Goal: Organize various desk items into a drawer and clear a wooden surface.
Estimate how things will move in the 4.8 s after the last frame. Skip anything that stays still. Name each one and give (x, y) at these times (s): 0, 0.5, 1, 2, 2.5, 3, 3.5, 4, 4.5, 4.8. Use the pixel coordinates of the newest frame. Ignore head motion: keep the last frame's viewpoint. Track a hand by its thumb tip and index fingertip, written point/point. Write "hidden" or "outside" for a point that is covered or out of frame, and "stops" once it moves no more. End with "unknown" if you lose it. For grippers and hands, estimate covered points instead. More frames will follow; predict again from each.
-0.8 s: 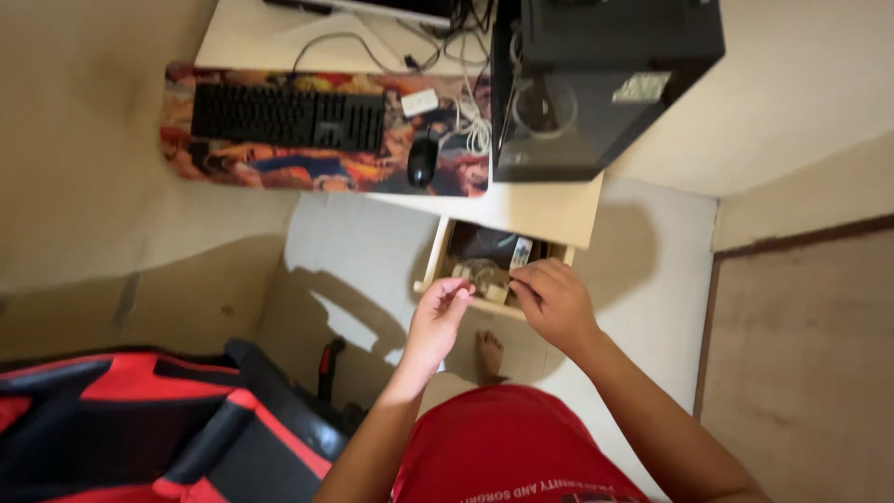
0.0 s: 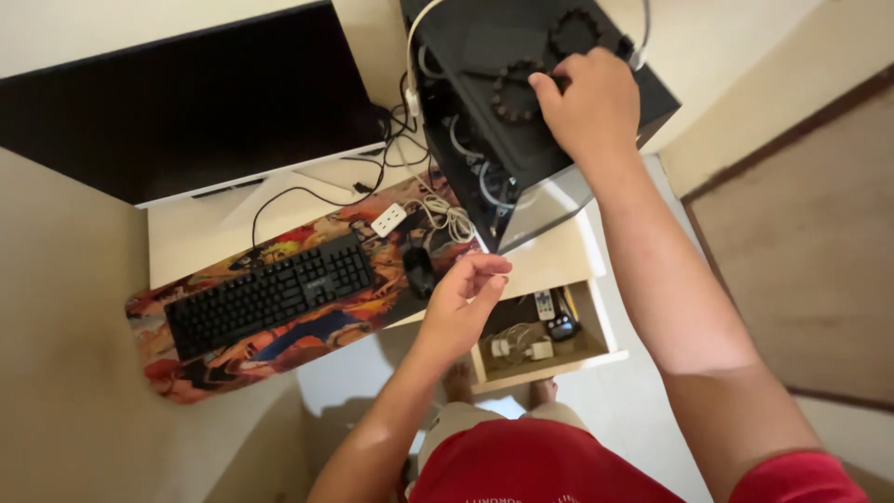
dark beaded bracelet with brown beads: (520, 92) (530, 151) (538, 327) (489, 323) stops
black beaded bracelet: (574, 35) (574, 35) (574, 35) (574, 35) (574, 35) (585, 49) (614, 214) (566, 304) (552, 305) (538, 307)
left hand: (501, 283)/(504, 270) (480, 305)/(482, 291) (494, 354)/(494, 348) (484, 314)/(485, 303) (559, 70)/(580, 53) (573, 62)/(586, 53) (606, 183)/(609, 179) (558, 285)/(563, 282) (506, 340)/(505, 326) (504, 358)/(503, 345)
right hand: (537, 78)/(560, 78) (550, 137)/(563, 135) (529, 325)/(535, 316) (521, 314)/(527, 306) (594, 286)/(593, 278) (624, 299)/(620, 292) (631, 274)/(618, 271) (574, 306)/(572, 280) (549, 309)/(548, 303) (531, 313)/(539, 307)

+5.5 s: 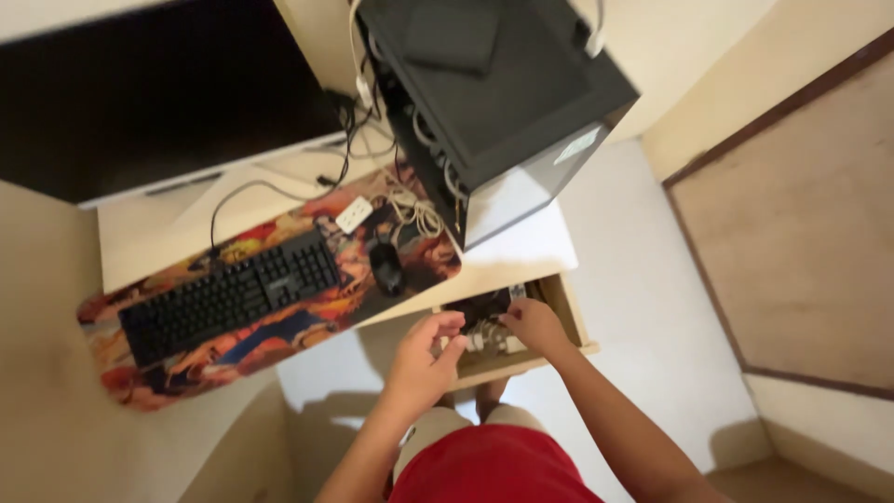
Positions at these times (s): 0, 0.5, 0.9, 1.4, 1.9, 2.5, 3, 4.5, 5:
flat black rectangular case: (453, 34) (453, 34) (464, 32) (462, 25) (472, 199) (488, 347) (488, 311) (471, 330) (481, 336)
left hand: (462, 341)/(460, 320) (428, 154)/(420, 120) (456, 69)/outside (454, 48)/outside (455, 200)/(458, 174) (481, 349)/(484, 332) (467, 336)/(469, 316) (390, 341)/(390, 329) (411, 341)/(414, 332)
right hand: (502, 319)/(512, 320) (521, 278)/(528, 281) (495, 281)/(500, 283) (493, 292)/(495, 295) (538, 326)/(535, 328) (529, 345)/(534, 329) (515, 320)/(519, 314) (471, 309)/(476, 306) (479, 337)/(484, 333)

